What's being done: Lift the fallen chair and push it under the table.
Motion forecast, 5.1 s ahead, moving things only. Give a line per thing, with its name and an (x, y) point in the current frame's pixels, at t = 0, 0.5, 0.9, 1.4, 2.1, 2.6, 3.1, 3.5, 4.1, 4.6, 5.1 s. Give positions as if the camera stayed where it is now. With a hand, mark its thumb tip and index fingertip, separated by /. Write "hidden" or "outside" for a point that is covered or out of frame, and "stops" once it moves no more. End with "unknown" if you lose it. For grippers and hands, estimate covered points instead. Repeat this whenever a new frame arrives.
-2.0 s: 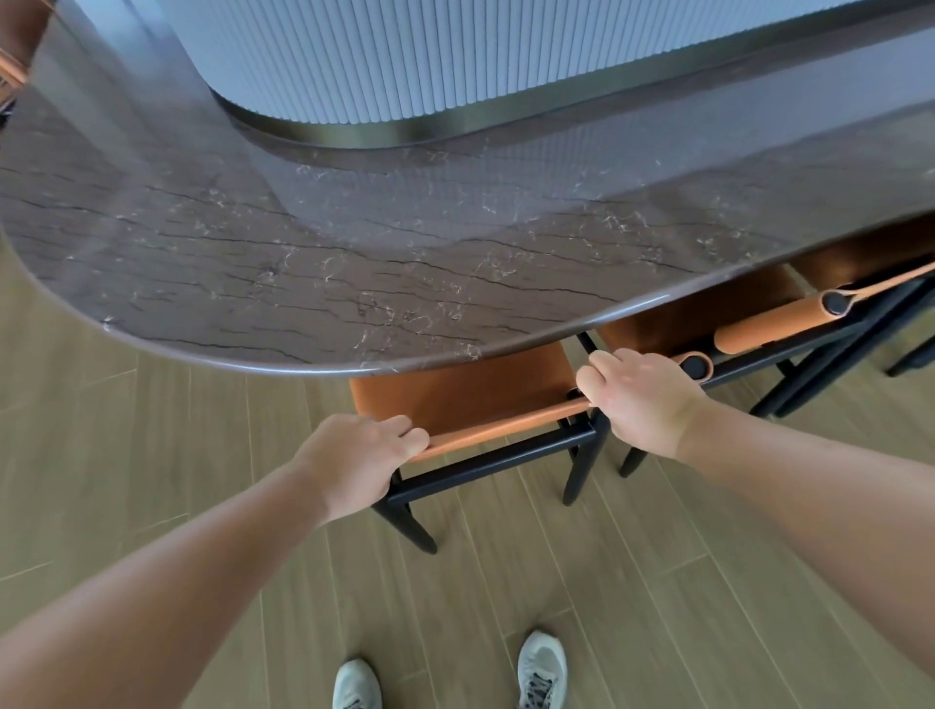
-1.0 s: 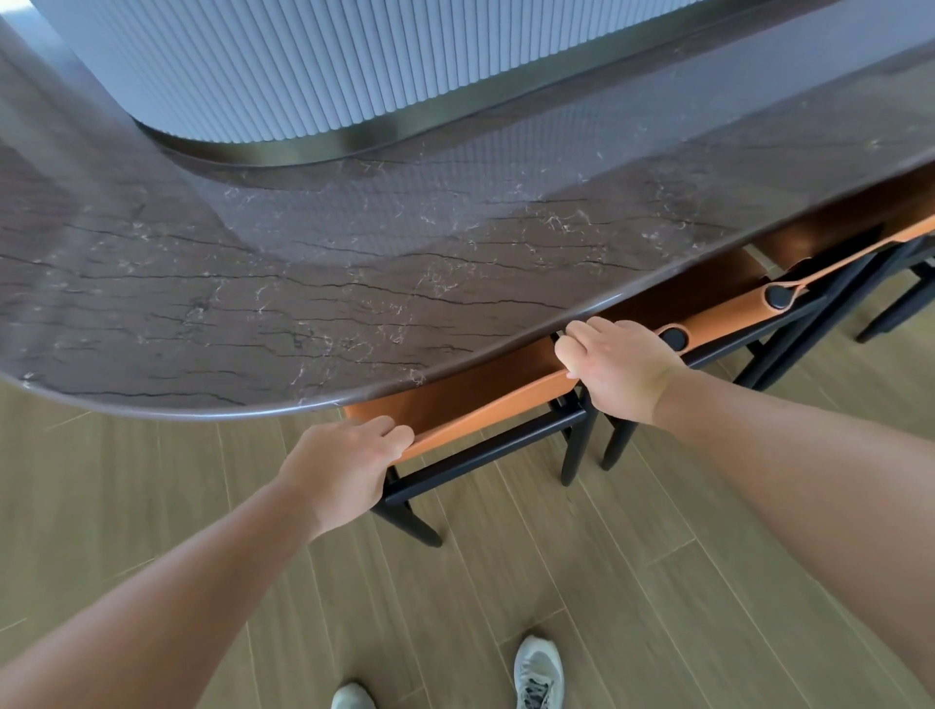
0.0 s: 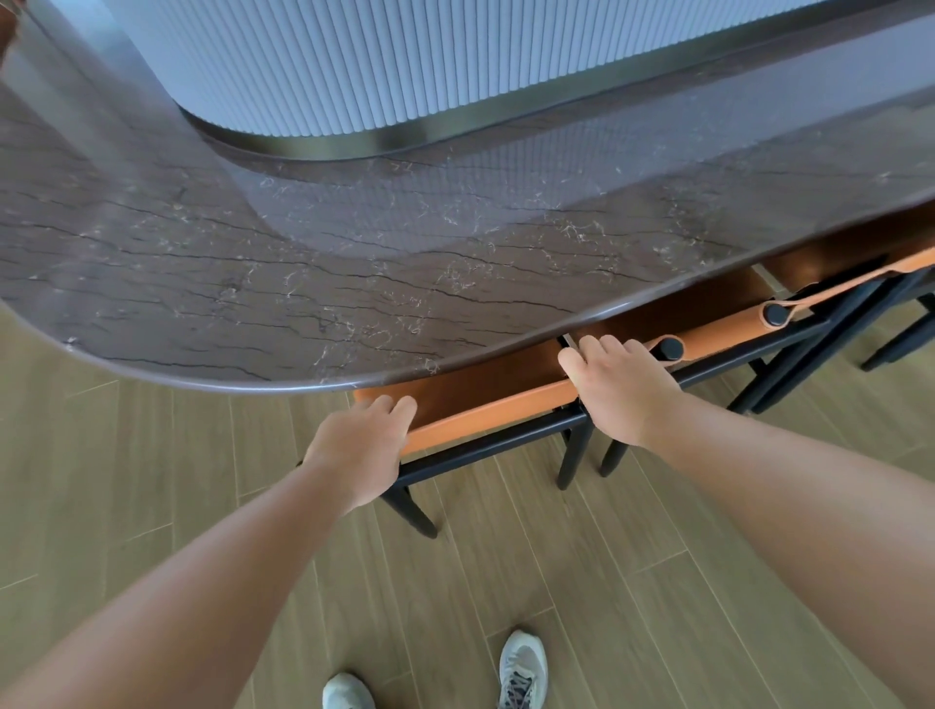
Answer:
orange leather chair with black frame: (479, 412) (459, 421) (459, 421) (459, 421) (459, 421) hidden hidden hidden hidden hidden hidden
left hand: (401, 432)/(401, 423) (352, 401)/(352, 385) (96, 458)/(105, 438) outside outside outside outside outside outside outside outside
right hand: (600, 386)/(584, 371) (464, 380)/(460, 364) (310, 418)/(298, 416) outside outside outside outside outside outside outside outside

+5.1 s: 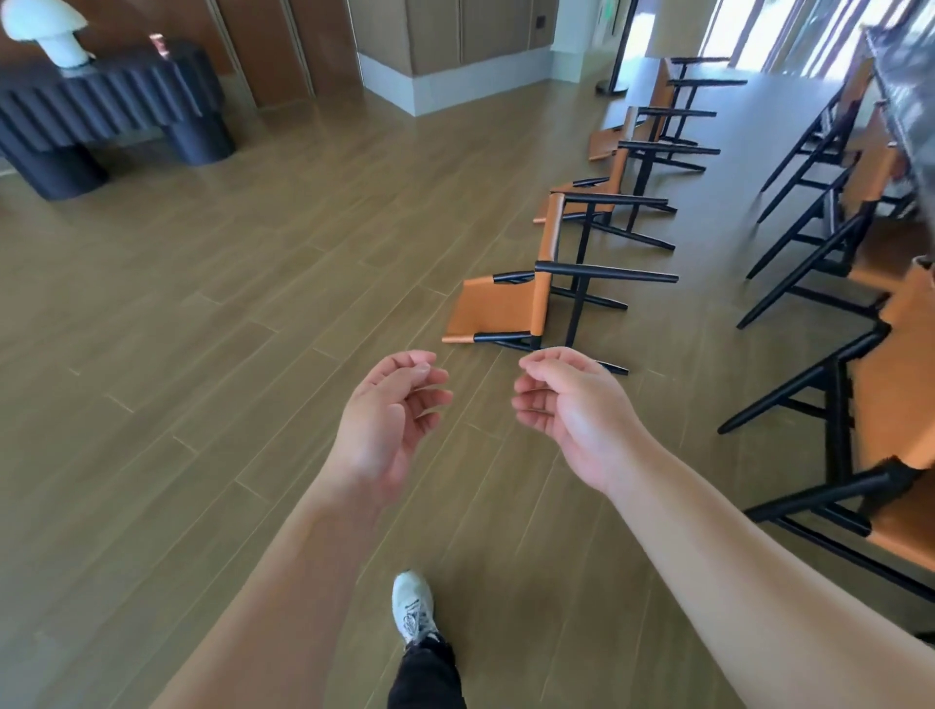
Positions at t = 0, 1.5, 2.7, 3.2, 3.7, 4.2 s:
left hand: (420, 372)/(430, 359) (389, 87)/(394, 80) (335, 23)/(342, 27) (370, 21)/(375, 22) (435, 15)/(439, 15) (475, 26)/(475, 21)
right hand: (525, 367)/(519, 366) (427, 78)/(425, 77) (365, 34)/(365, 35) (400, 39)/(399, 37) (458, 37)/(457, 34) (480, 46)/(480, 43)

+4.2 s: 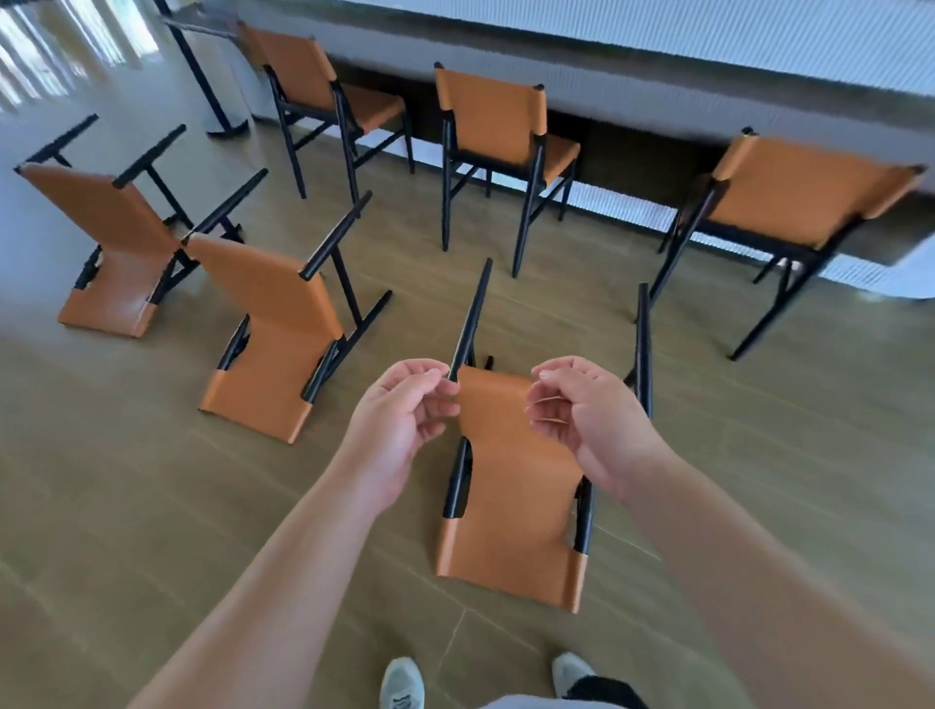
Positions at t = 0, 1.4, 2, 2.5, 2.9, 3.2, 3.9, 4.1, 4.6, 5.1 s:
orange leather chair with black frame: (526, 453) (526, 453) (526, 453) (526, 453) (521, 480) (521, 479) (525, 478) (526, 474) (531, 462) (533, 409)
left hand: (433, 376)/(451, 368) (507, 492)/(505, 483) (498, 529)/(501, 530) (484, 582)/(493, 552) (463, 581)/(489, 555) (463, 579)/(490, 554) (459, 576)/(493, 555) (462, 575)/(495, 555) (454, 562)/(503, 551) (444, 495)/(500, 493)
right hand: (545, 378)/(531, 375) (551, 497)/(547, 495) (533, 544)/(533, 544) (534, 598)/(527, 569) (545, 600)/(534, 566) (544, 595)/(535, 563) (545, 597)/(534, 562) (552, 595)/(538, 561) (570, 590)/(546, 552) (578, 549)/(548, 500)

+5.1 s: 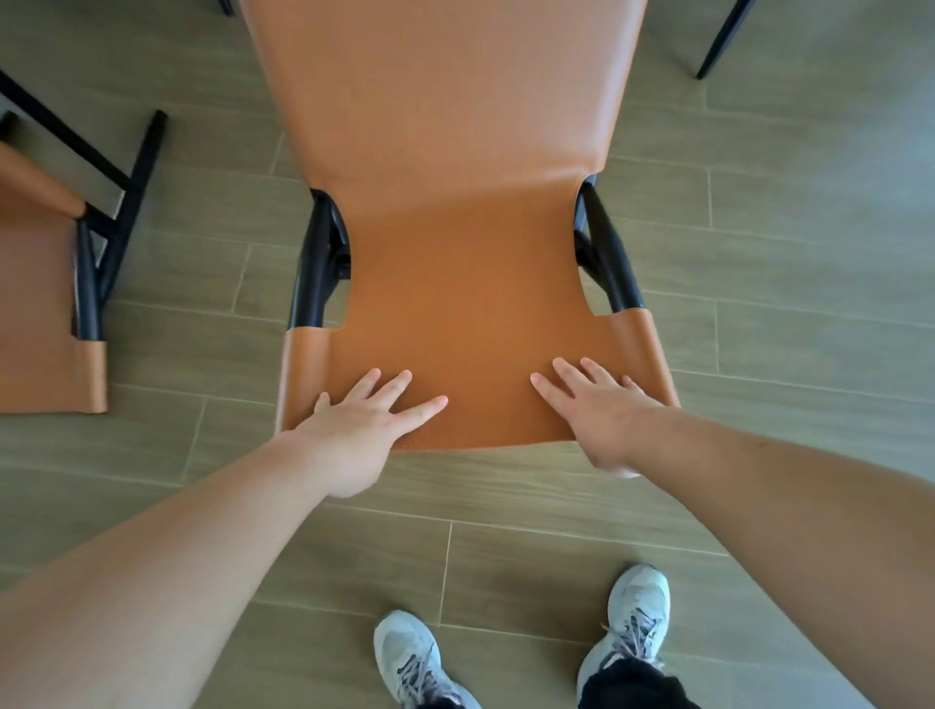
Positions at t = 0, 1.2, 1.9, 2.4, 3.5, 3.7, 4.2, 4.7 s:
orange leather chair with black frame: (460, 205) outside outside outside outside outside outside outside
left hand: (335, 440)/(446, 392) outside outside outside outside outside outside outside
right hand: (616, 434)/(537, 369) outside outside outside outside outside outside outside

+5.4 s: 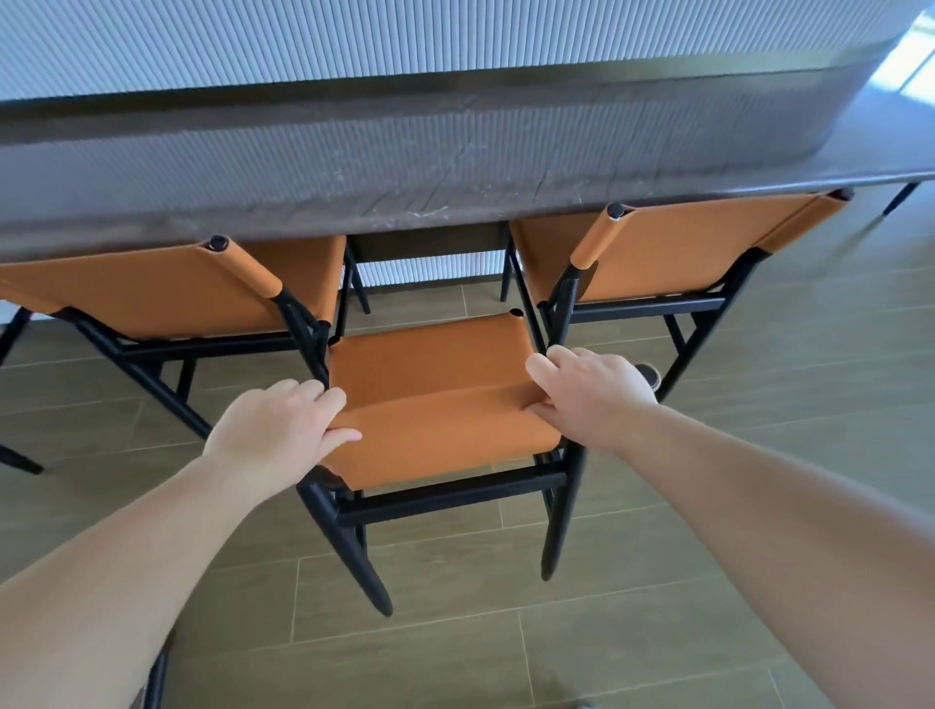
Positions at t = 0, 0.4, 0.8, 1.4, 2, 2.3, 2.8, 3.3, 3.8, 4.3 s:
orange leather chair with black frame: (441, 431) (428, 353) (412, 300) (372, 241) (392, 235) (413, 226) (445, 211) (425, 205) (405, 213) (426, 218)
left hand: (349, 439)/(309, 425) (328, 343)/(298, 321) (323, 270)/(297, 249) (310, 187)/(296, 184) (325, 197)/(319, 185) (343, 207)/(321, 188) (377, 189)/(348, 185) (355, 177)/(328, 178) (334, 194)/(312, 177) (359, 217)/(339, 203)
right hand: (524, 403)/(543, 378) (499, 319)/(515, 294) (481, 258)/(498, 231) (439, 215)/(456, 191) (459, 206)/(475, 186) (478, 193)/(491, 173) (502, 175)/(513, 156) (481, 180)/(495, 162) (461, 195)/(472, 179) (487, 196)/(499, 186)

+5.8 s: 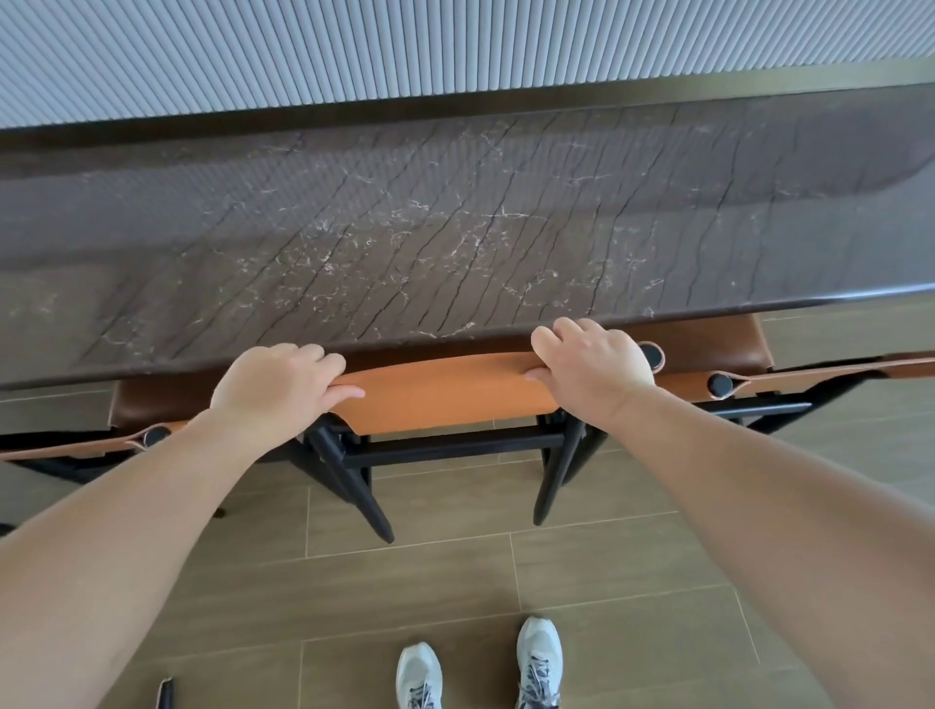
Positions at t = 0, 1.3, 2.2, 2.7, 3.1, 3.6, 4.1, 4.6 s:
left hand: (355, 385)/(311, 379) (356, 376)/(310, 381) (351, 390)/(312, 394) (381, 406)/(351, 414) (364, 401)/(338, 411) (375, 404)/(345, 396) (397, 512)/(385, 452) outside/(289, 684)
right hand: (530, 368)/(550, 350) (531, 371)/(546, 356) (522, 382)/(536, 375) (550, 376)/(564, 368) (559, 386)/(554, 378) (537, 378)/(547, 372) (547, 442)/(523, 405) (447, 612)/(440, 545)

